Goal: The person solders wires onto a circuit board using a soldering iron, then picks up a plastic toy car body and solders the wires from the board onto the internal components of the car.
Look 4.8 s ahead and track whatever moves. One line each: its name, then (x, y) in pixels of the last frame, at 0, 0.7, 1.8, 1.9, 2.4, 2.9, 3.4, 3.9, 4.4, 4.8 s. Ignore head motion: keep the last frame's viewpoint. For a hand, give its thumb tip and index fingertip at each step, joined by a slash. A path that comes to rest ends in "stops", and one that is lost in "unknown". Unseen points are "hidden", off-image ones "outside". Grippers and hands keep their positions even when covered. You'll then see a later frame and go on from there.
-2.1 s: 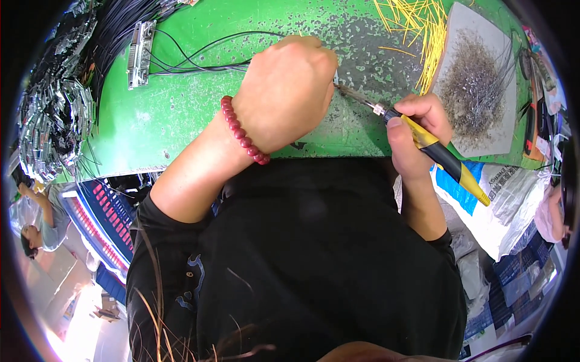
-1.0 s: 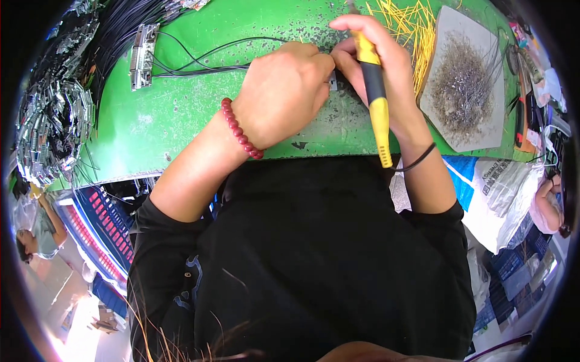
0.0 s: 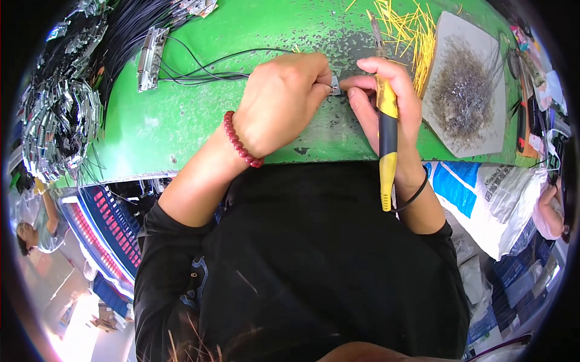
yellow and black soldering iron: (388, 110) (374, 107) (401, 106) (415, 115) (428, 144) (421, 142) (420, 141) (425, 142) (424, 141) (423, 138)
right hand: (349, 91)/(356, 64) (346, 83)/(345, 61) (364, 81)/(370, 57) (385, 91)/(384, 62) (398, 122)/(408, 112) (383, 124)/(398, 113) (383, 122)/(397, 113) (389, 124)/(403, 115) stops

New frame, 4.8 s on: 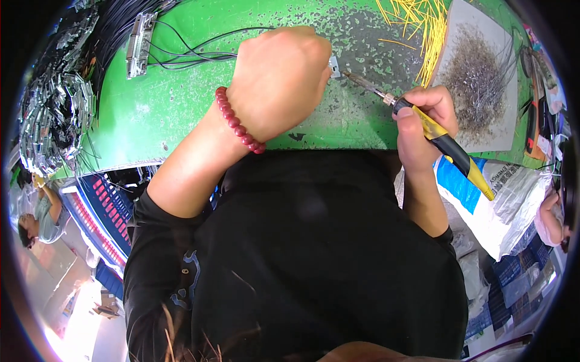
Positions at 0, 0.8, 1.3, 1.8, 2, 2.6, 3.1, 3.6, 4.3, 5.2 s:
yellow and black soldering iron: (432, 130) (437, 133) (429, 131) (447, 119) (506, 58) hidden (523, 138) outside (391, 8) (405, 107)
small circuit board with black wires: (334, 66) (336, 67) (332, 67) (340, 73) (343, 71) (343, 71) (343, 71) (343, 71) (350, 78) (346, 83)
black plastic toy car body: hidden hidden hidden hidden hidden hidden outside outside outside (282, 6)
left hand: (322, 64)/(309, 64) (325, 63)/(311, 64) (319, 64)/(309, 66) (324, 81)/(321, 75) (297, 63)/(292, 49) (311, 17)/outside unknown
right hand: (396, 108)/(410, 100) (398, 110)/(416, 101) (394, 107)/(408, 99) (417, 85)/(418, 64) (492, 27)/(490, 10) unknown

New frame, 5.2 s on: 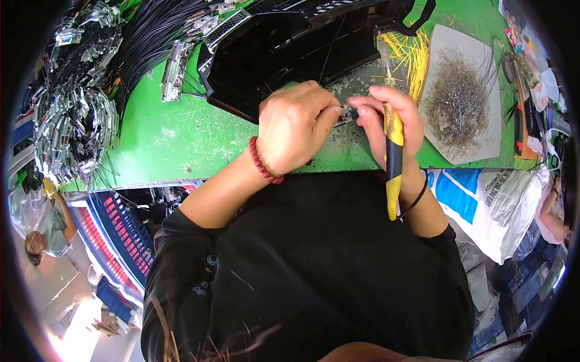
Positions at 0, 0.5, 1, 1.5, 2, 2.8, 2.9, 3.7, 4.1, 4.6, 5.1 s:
yellow and black soldering iron: (393, 131) (402, 141) (392, 139) (394, 131) (384, 121) (376, 137) (376, 138) (396, 138) (491, 194) (481, 193) (486, 197)
left hand: (337, 111)/(330, 110) (333, 107)/(329, 107) (332, 106)/(329, 106) (333, 109)/(331, 108) (334, 112)/(331, 111) (342, 117)/(345, 112) (339, 117)/(342, 112) (343, 108)/(340, 109) (338, 108)/(333, 111) stops
right hand: (359, 108)/(367, 87) (380, 106)/(380, 89) (366, 109)/(367, 93) (365, 106)/(368, 86) (347, 109)/(356, 80) (354, 125)/(357, 95) (354, 125)/(359, 94) (371, 121)/(385, 94) (495, 175)/(492, 153) (478, 171)/(481, 169) (483, 178)/(487, 176)

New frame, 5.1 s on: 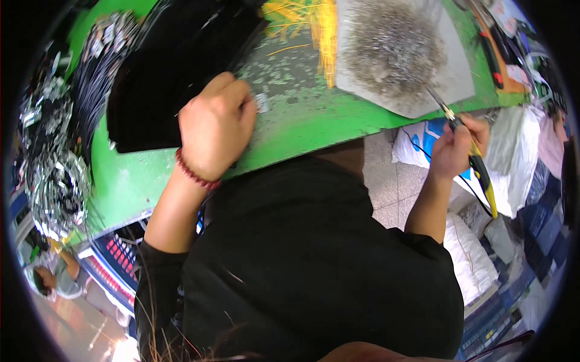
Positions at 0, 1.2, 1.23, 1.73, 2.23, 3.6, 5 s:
yellow and black soldering iron: (469, 148) (356, 122) stops
right hand: (459, 126)/(463, 122) (320, 115)/(330, 103) stops

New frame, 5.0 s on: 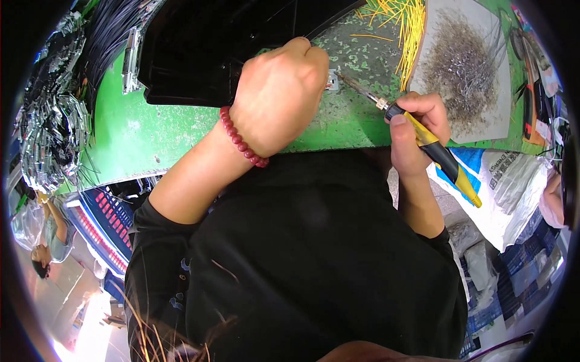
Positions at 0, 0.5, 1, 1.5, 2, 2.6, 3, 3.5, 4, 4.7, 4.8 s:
yellow and black soldering iron: (423, 137) (422, 134) (421, 133) (419, 132) (425, 137) (401, 129) (376, 113) (393, 115) (396, 115) (413, 146) (414, 146)
right hand: (390, 117)/(401, 105) (391, 112)/(399, 103) (388, 111)/(397, 101) (382, 113)/(395, 101) (396, 114)/(403, 102) (362, 102)/(369, 76) (343, 85)/(343, 70) (354, 84)/(359, 65) (358, 85)/(365, 63) (376, 120)/(394, 112) (378, 121)/(395, 111)

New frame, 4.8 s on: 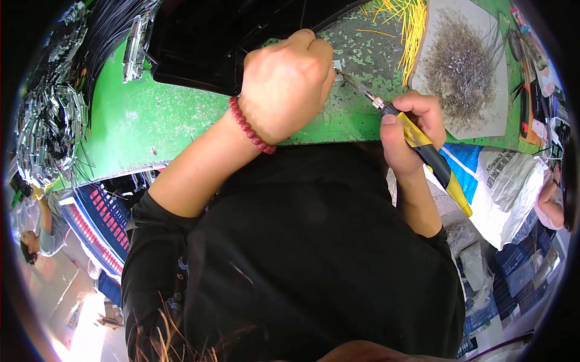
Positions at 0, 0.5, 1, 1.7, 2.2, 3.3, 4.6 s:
yellow and black soldering iron: (416, 138) (410, 141) (419, 141) (398, 98) (381, 105) (421, 130) (424, 126)
small circuit board with black wires: (337, 70) (337, 70) (337, 70) (350, 74) (344, 58) (349, 62) (349, 62)
left hand: (321, 61)/(315, 66) (324, 63)/(314, 66) (323, 61)/(314, 67) (329, 75)/(332, 61) (329, 62)/(338, 47) (340, 80)/(346, 68) (350, 104)/(344, 97)
right hand: (380, 113)/(397, 104) (373, 114)/(392, 104) (388, 116)/(411, 99) (362, 67)/(376, 50) (359, 76)/(360, 60) (384, 100)/(393, 87) (372, 111)/(399, 76)

